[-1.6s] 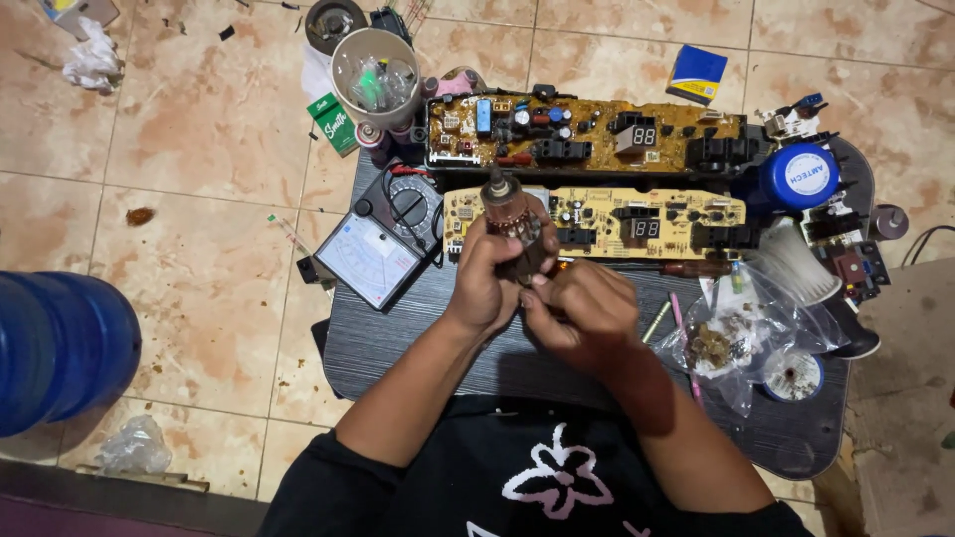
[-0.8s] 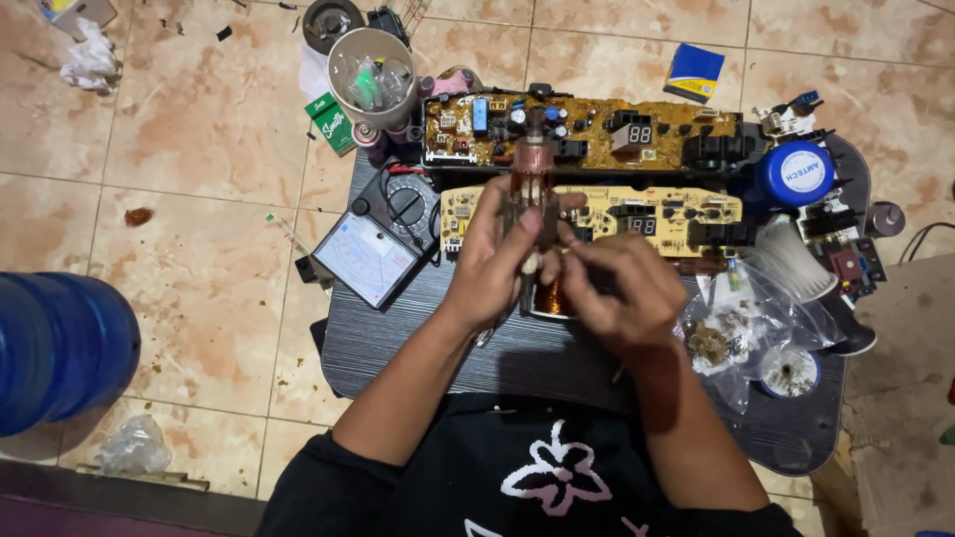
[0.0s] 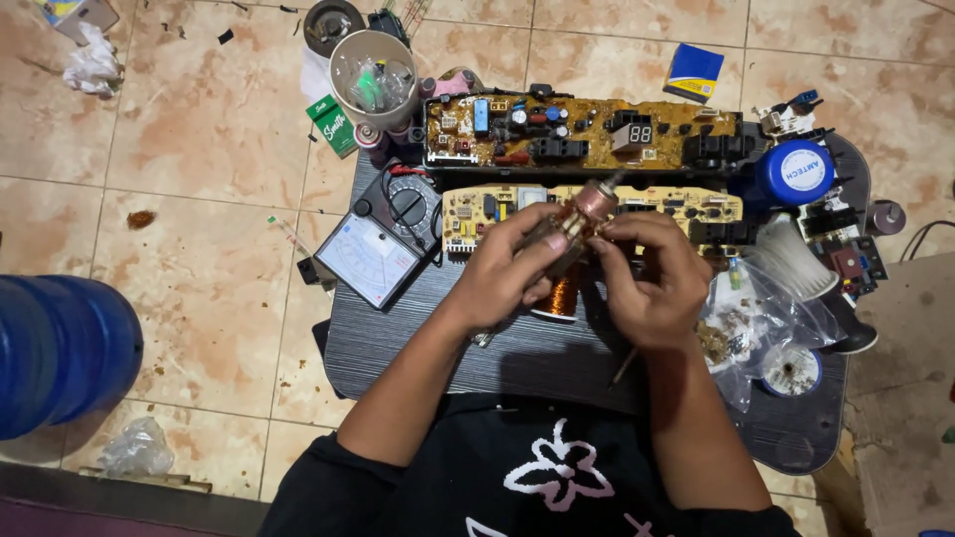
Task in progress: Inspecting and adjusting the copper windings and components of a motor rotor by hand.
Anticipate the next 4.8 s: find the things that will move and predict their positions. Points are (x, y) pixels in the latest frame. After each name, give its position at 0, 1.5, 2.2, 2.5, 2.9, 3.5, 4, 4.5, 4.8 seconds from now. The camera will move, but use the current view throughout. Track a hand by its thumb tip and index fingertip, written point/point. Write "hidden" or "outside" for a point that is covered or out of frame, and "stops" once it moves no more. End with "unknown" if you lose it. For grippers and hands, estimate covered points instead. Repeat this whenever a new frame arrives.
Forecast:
motor rotor with copper windings: (558, 243) (543, 219) (557, 240) (550, 237) (519, 217) (541, 229) (561, 244) (552, 237) (531, 220)
left hand: (555, 241)/(577, 220) (522, 207)/(548, 194) (543, 222)/(564, 213) (564, 245)/(567, 211) (510, 211)/(542, 186) (513, 202)/(561, 232) (576, 266)/(571, 221) (542, 230)/(566, 199) (510, 211)/(548, 191)
right hand: (597, 232)/(607, 230) (578, 249)/(578, 245) (595, 233)/(597, 231) (597, 228)/(606, 227) (538, 274)/(536, 265) (590, 240)/(590, 232) (609, 229)/(618, 228) (591, 240)/(593, 239) (550, 267)/(551, 264)

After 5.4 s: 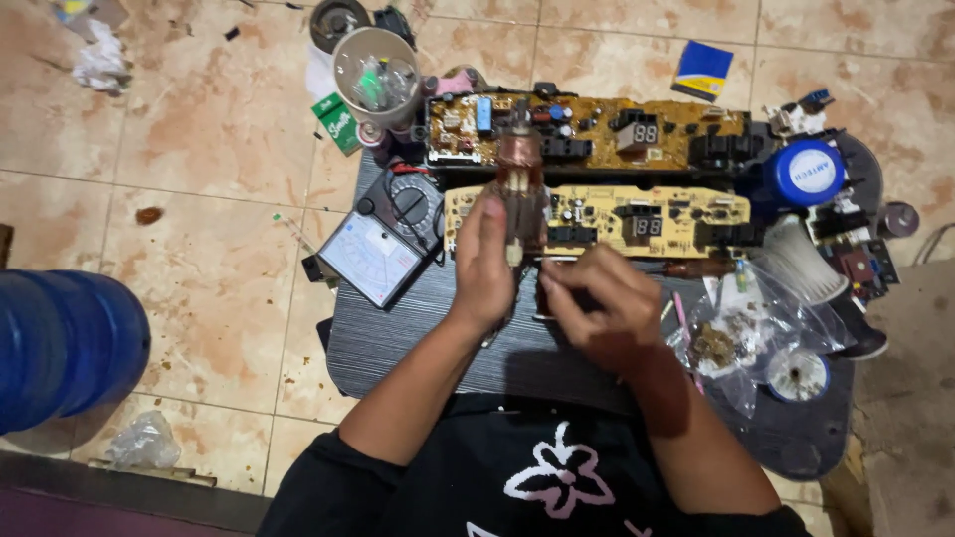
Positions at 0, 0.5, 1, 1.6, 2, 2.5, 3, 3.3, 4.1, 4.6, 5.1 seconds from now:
motor rotor with copper windings: (519, 216) (529, 225) (546, 222) (559, 247) (528, 229) (528, 228) (546, 230) (552, 246) (512, 225) stops
left hand: (487, 208)/(537, 208) (489, 207)/(555, 207) (520, 208)/(563, 220) (524, 225)/(582, 232) (541, 225)/(557, 222) (508, 213)/(567, 203) (530, 222)/(559, 180) (536, 229)/(562, 197) (503, 217)/(529, 198) (495, 215)/(532, 199) (494, 212)/(512, 192)
right hand: (548, 278)/(547, 275) (574, 260)/(568, 253) (585, 248)/(586, 247) (604, 233)/(609, 229) (562, 267)/(560, 268) (557, 275)/(556, 269) (593, 246)/(597, 243) (588, 244)/(595, 236) (541, 280)/(542, 277) (542, 278)/(538, 274) (542, 281)/(543, 286)

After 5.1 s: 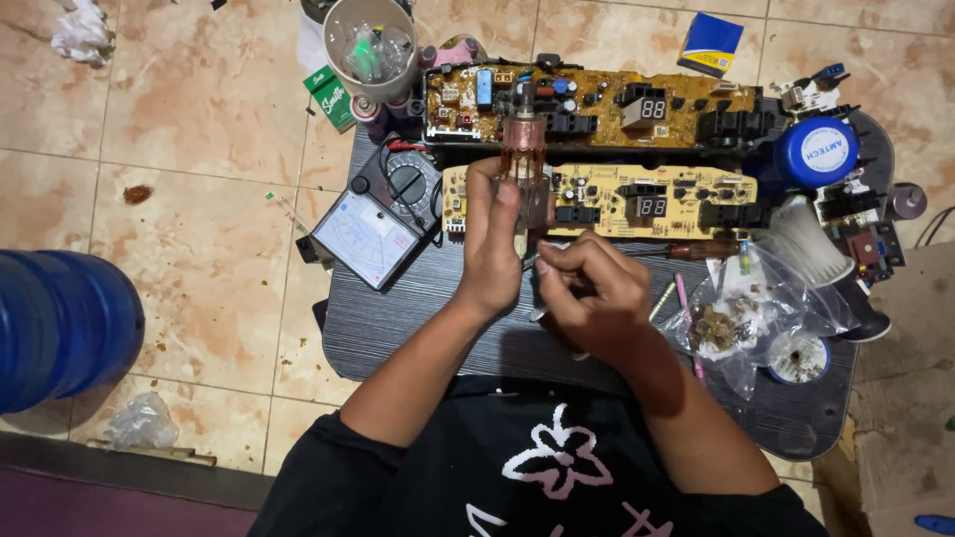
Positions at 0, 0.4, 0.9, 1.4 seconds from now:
motor rotor with copper windings: (522, 203) (523, 201) (560, 217) (555, 220)
left hand: (497, 188)/(515, 167) (500, 184)/(535, 173) (550, 203)/(568, 192) (555, 216)/(580, 210)
right hand: (545, 260)/(546, 266) (558, 249)/(550, 248) (602, 220)/(606, 217) (603, 225)/(606, 223)

